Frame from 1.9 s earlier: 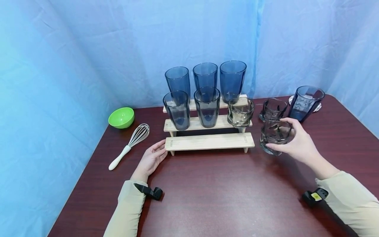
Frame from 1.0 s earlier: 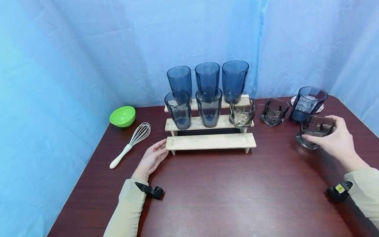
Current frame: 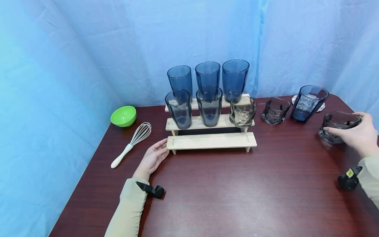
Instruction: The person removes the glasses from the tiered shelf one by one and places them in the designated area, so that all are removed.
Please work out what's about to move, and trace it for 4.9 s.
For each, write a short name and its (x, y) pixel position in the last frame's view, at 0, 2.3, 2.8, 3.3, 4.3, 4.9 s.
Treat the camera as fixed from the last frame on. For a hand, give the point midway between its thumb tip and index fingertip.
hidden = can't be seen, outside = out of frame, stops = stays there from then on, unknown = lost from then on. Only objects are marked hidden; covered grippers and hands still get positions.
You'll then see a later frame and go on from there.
short faceted smoky glass: (339, 128) hidden (358, 124) stops

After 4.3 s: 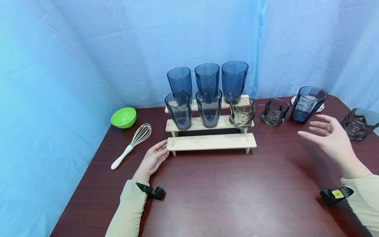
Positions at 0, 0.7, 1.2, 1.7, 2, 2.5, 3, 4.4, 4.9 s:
short faceted smoky glass: (242, 113) (242, 113) (242, 113) (242, 113) (242, 113) (242, 113) (242, 113) (248, 118) (255, 122)
right hand: (309, 122) (284, 121) (268, 117) (259, 112) (255, 111) (250, 108) (245, 108) (248, 114) (255, 118)

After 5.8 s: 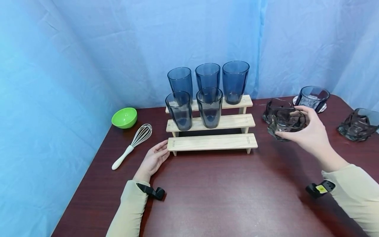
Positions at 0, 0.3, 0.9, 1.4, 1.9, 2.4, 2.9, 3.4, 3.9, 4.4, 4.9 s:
short faceted smoky glass: (287, 124) (300, 126) (320, 129) (326, 131) (328, 132) (329, 129) stops
right hand: (287, 119) (301, 120) (321, 121) (329, 123) (331, 124) (336, 122) (336, 121) (339, 122) (343, 121) (350, 118) (333, 116)

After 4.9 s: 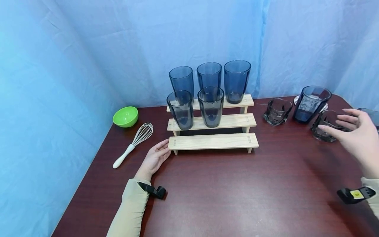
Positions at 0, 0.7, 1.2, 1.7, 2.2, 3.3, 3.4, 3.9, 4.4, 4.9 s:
right hand: (335, 116) (287, 121) (266, 119) (247, 117) (232, 110) (216, 101) (216, 101) (215, 101) (216, 103) (217, 106)

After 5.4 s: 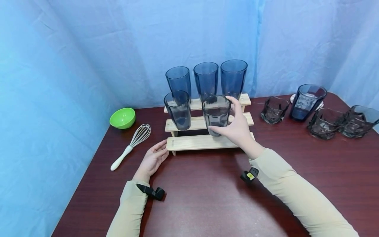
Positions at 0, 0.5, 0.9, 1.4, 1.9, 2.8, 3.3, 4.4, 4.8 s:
tall gray-blue glass: (216, 116) (223, 123) (233, 125) (248, 128) (267, 125) (292, 128) (297, 127) (297, 121) (299, 119)
right hand: (221, 111) (228, 119) (237, 121) (252, 123) (271, 120) (295, 121) (301, 119) (304, 113) (306, 112)

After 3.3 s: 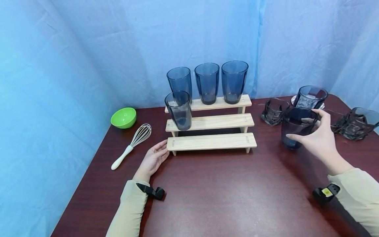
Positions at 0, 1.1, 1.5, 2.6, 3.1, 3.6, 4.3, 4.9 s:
tall gray-blue glass: (297, 128) (298, 122) (299, 120) (303, 119) stops
right hand: (301, 120) (304, 114) (306, 113) (313, 111) (322, 108) (316, 107) (272, 116) (241, 121)

